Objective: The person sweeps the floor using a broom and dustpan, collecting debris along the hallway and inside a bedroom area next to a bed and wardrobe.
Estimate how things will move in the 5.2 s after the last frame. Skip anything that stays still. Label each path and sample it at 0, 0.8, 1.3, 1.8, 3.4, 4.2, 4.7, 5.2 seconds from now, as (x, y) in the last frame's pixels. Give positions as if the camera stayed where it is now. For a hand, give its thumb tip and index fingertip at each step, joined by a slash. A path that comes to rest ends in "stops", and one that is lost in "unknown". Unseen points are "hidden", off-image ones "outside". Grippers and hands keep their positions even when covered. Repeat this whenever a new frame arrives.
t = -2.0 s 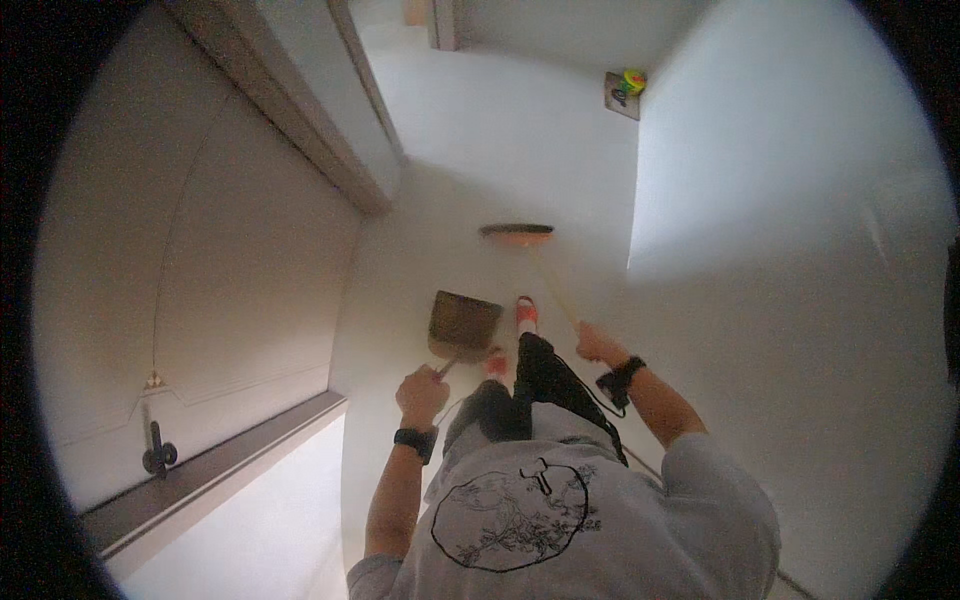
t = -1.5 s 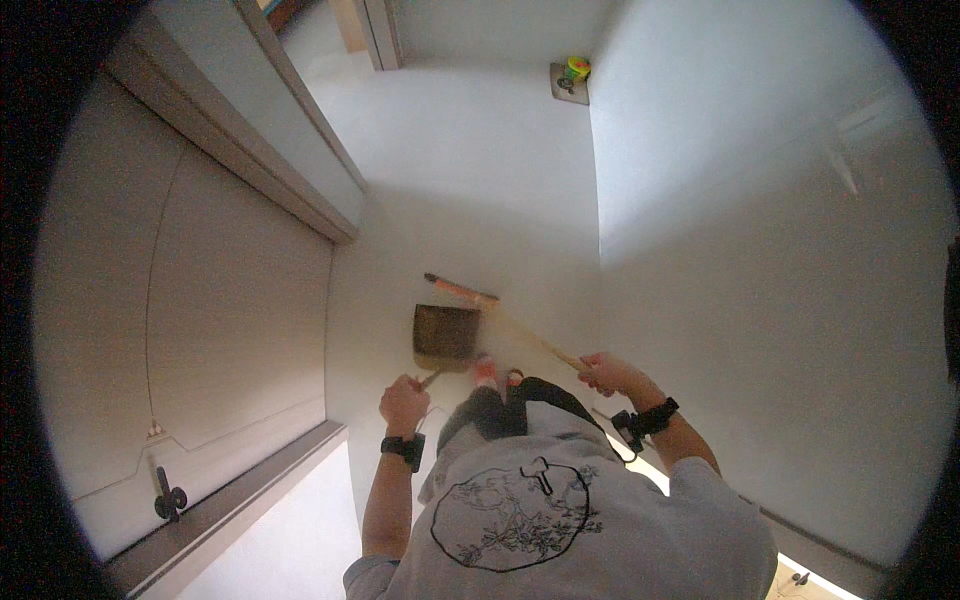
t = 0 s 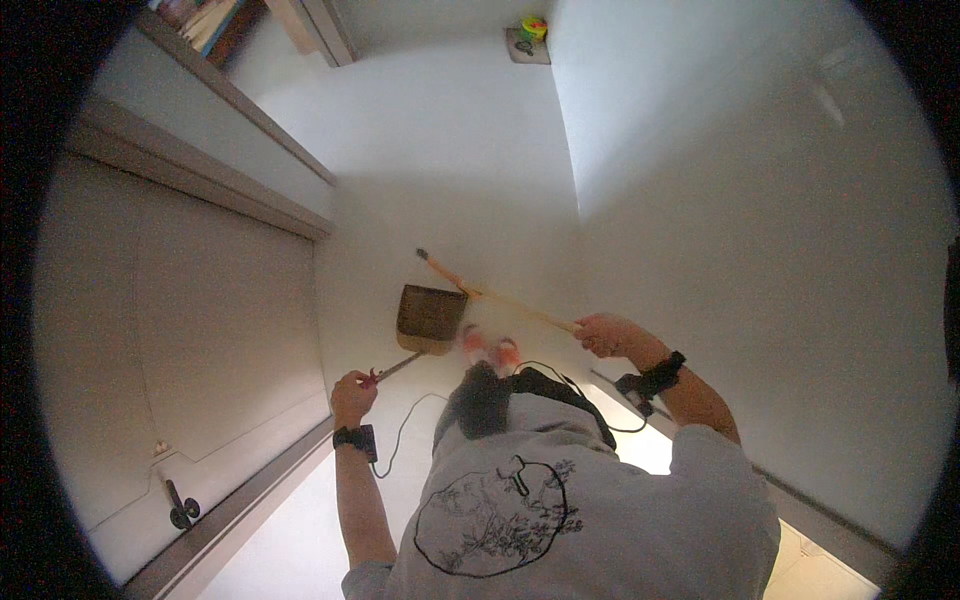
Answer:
orange broom with wooden handle: (468, 289) (519, 169) (525, 191) (516, 215) (465, 200) (430, 296) (381, 215) (362, 222)
tan long-handled dustpan: (429, 321) (428, 321) (422, 301) (417, 281) (434, 299) (399, 342) (370, 372) (360, 374)
left hand: (372, 381)/(364, 382) (373, 401)/(371, 405) (381, 378)/(374, 377) (378, 348)/(377, 343) (400, 388)/(395, 381) (384, 413)/(381, 409) (378, 443)/(376, 440) (380, 445)/(378, 443)
right hand: (576, 336)/(573, 336) (560, 237)/(566, 243) (594, 290)/(593, 278) (592, 303)/(598, 304) (558, 264)/(566, 269) (550, 325)/(553, 321) (460, 241)/(468, 241) (449, 262)/(441, 253)

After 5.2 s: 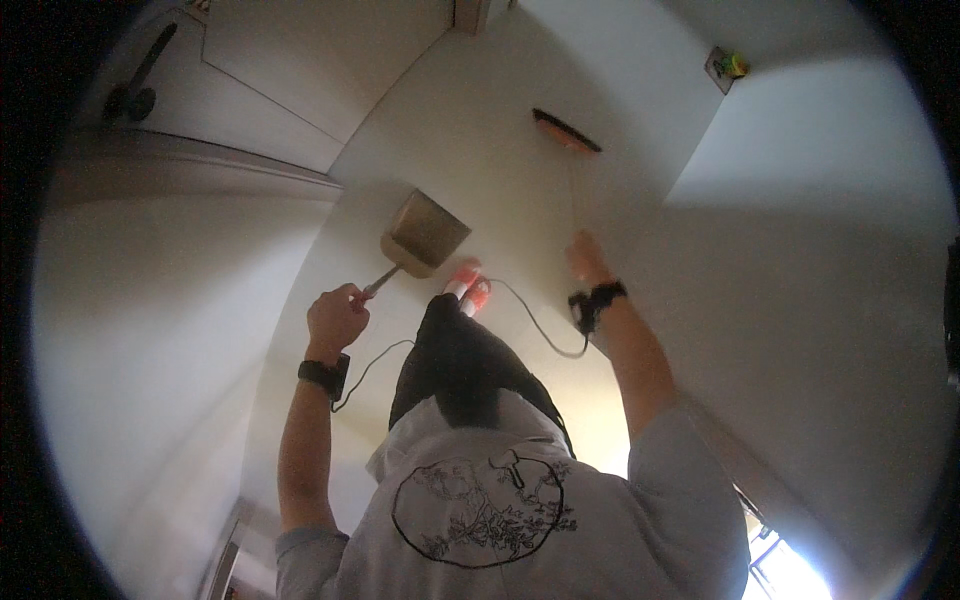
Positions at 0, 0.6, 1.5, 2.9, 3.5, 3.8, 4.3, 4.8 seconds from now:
orange broom with wooden handle: (569, 141) (468, 229) (513, 120) (456, 44) (416, 91) (367, 133) (391, 174) (395, 159)
tan long-handled dustpan: (423, 235) (411, 259) (371, 243) (344, 231) (338, 229) (343, 233) (347, 240) (359, 252)
left hand: (357, 307)/(356, 301) (349, 308)/(350, 303) (340, 304)/(343, 298) (331, 309)/(333, 306) (325, 308)/(325, 308) (328, 298)/(327, 296) (340, 299)/(340, 295) (341, 307)/(341, 304)
right hand: (566, 253)/(570, 239) (540, 375)/(540, 350) (539, 196)/(539, 197) (494, 84)/(499, 90) (489, 169)/(492, 157) (479, 203)/(470, 181) (514, 255)/(507, 229) (492, 240)/(492, 218)

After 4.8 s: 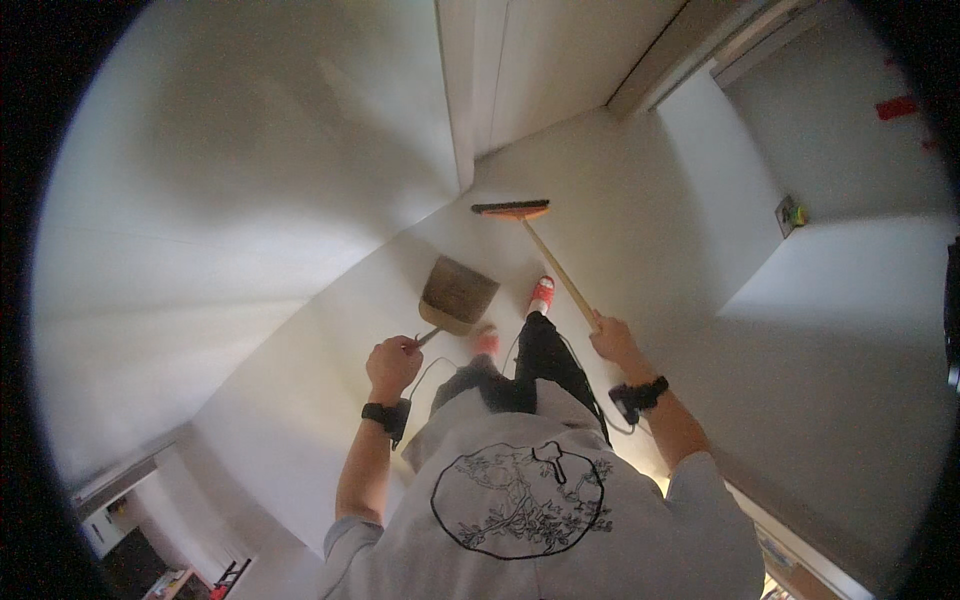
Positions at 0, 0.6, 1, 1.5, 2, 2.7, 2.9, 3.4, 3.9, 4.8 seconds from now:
orange broom with wooden handle: (521, 216) (503, 222) (497, 268) (557, 226) (565, 223) (477, 308) (523, 297) (568, 284) (482, 353) (589, 350)
tan long-handled dustpan: (456, 297) (469, 300) (462, 296) (452, 321) (442, 321) (426, 335) (425, 348) (434, 346) (441, 353) (462, 363)
left hand: (414, 350)/(413, 346) (418, 345)/(413, 346) (403, 329)/(389, 328) (382, 355)/(365, 362) (379, 365)/(368, 371) (371, 368)/(360, 371) (358, 375)/(349, 379) (369, 378)/(360, 378) (374, 378)/(366, 376) (385, 364)/(375, 360)
right hand: (593, 334)/(596, 311) (560, 338)/(560, 323) (574, 365)/(570, 358) (591, 324)/(591, 322) (570, 306)/(578, 305) (537, 436)/(537, 422) (550, 420)/(555, 406) (539, 369)/(539, 369) (490, 467)/(496, 450) (527, 437)/(537, 427)

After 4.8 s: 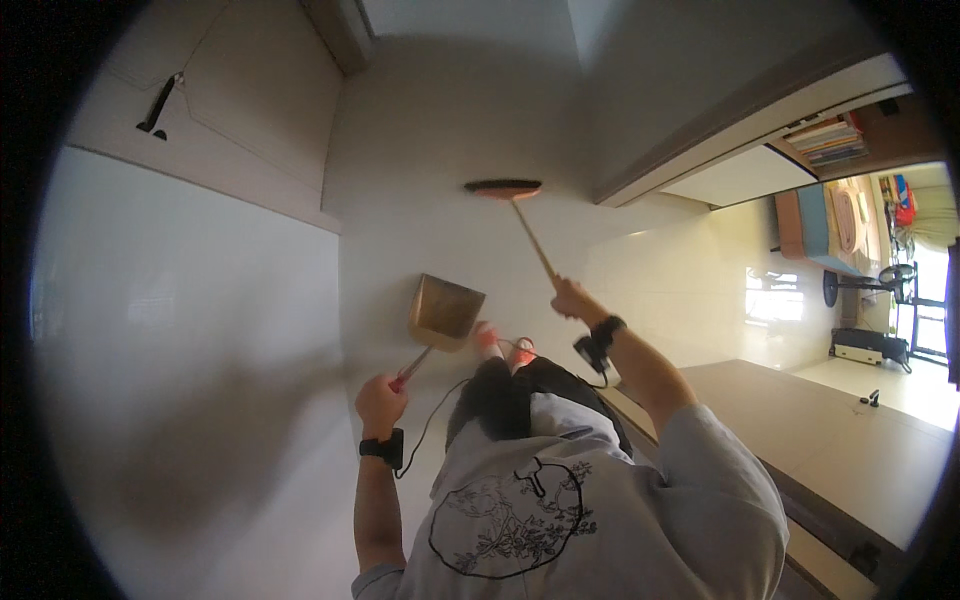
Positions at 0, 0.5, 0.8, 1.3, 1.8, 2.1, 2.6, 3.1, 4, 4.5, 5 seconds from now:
orange broom with wooden handle: (510, 195) (512, 271) (587, 228) (601, 234) (569, 319) (609, 283) (629, 277) (582, 366) (788, 350) (815, 337) (835, 290)
tan long-handled dustpan: (444, 313) (468, 320) (477, 327) (502, 330) (498, 337) (503, 346) (499, 349) (518, 359) (728, 336) (786, 312) (805, 273)
left hand: (402, 382)/(395, 389) (400, 370)/(388, 378) (404, 378)/(388, 388) (423, 374)/(407, 381) (436, 373)/(422, 376) (428, 388)/(418, 388) (431, 388)/(418, 370) (447, 393)/(443, 384) (693, 323)/(685, 314) (777, 276)/(772, 271) (797, 245)/(793, 243)
right hand: (558, 299)/(558, 284) (590, 377)/(588, 357) (609, 342)/(609, 330) (578, 331)/(579, 323) (610, 416)/(607, 414) (619, 393)/(616, 389) (584, 357)/(584, 359) (584, 439)/(580, 430) (748, 403)/(746, 397) (783, 399)/(778, 393) (821, 344)/(815, 340)

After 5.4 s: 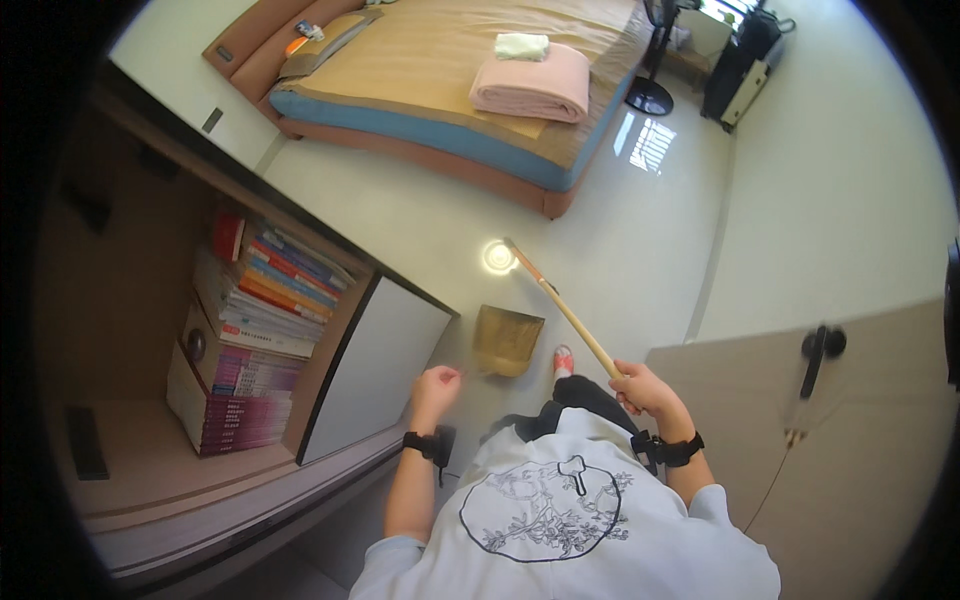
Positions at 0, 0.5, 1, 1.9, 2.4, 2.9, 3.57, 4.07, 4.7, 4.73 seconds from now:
orange broom with wooden handle: (542, 280) (487, 186) (427, 134) (322, 109) (300, 97) (271, 107) (248, 111) (237, 128) (237, 147) (237, 149)
tan long-handled dustpan: (506, 342) (485, 255) (439, 200) (344, 150) (315, 144) (281, 143) (264, 148) (257, 148) stops
left hand: (455, 379)/(454, 378) (447, 299)/(445, 303) (417, 235)/(417, 241) (328, 179)/(330, 184) (295, 169)/(298, 173) (262, 166)/(264, 171) (249, 169)/(250, 174) (248, 161)/(249, 165) stops
right hand: (612, 385)/(609, 382) (576, 241)/(573, 242) (502, 154)/(499, 158) (369, 101)/(370, 102) (335, 88)/(336, 89) (297, 96)/(298, 98) (270, 102)/(271, 103) (259, 120)/(261, 121) (257, 151)/(255, 155) (259, 151)/(256, 154)

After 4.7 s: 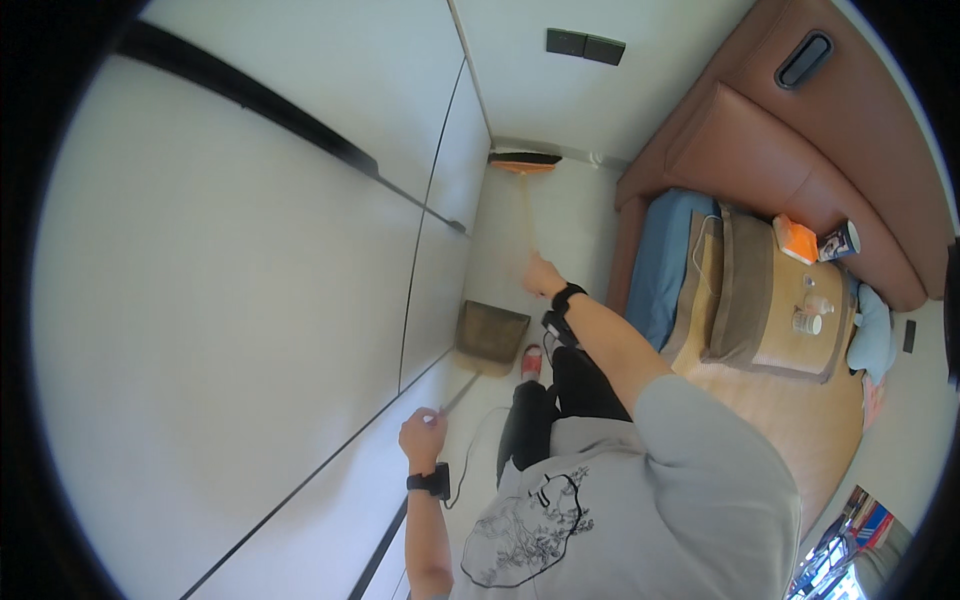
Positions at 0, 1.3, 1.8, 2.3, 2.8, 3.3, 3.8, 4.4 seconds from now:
orange broom with wooden handle: (523, 168) (568, 172) (541, 229) (509, 288) (548, 188) (566, 175) (526, 298) (532, 222)
tan long-handled dustpan: (490, 337) (485, 337) (483, 334) (482, 336) (488, 334) (487, 332) (485, 350) (488, 363)
left hand: (441, 416)/(436, 420) (441, 441)/(435, 437) (445, 444)/(439, 440) (446, 444)/(439, 440) (442, 441)/(437, 437) (445, 444)/(441, 438) (447, 437)/(442, 436) (444, 434)/(436, 429)
right hand: (522, 278)/(519, 253) (593, 274)/(592, 258) (580, 378)/(583, 347) (579, 403)/(577, 373) (599, 315)/(598, 300) (581, 284)/(586, 266) (588, 420)/(586, 393) (567, 313)/(569, 316)

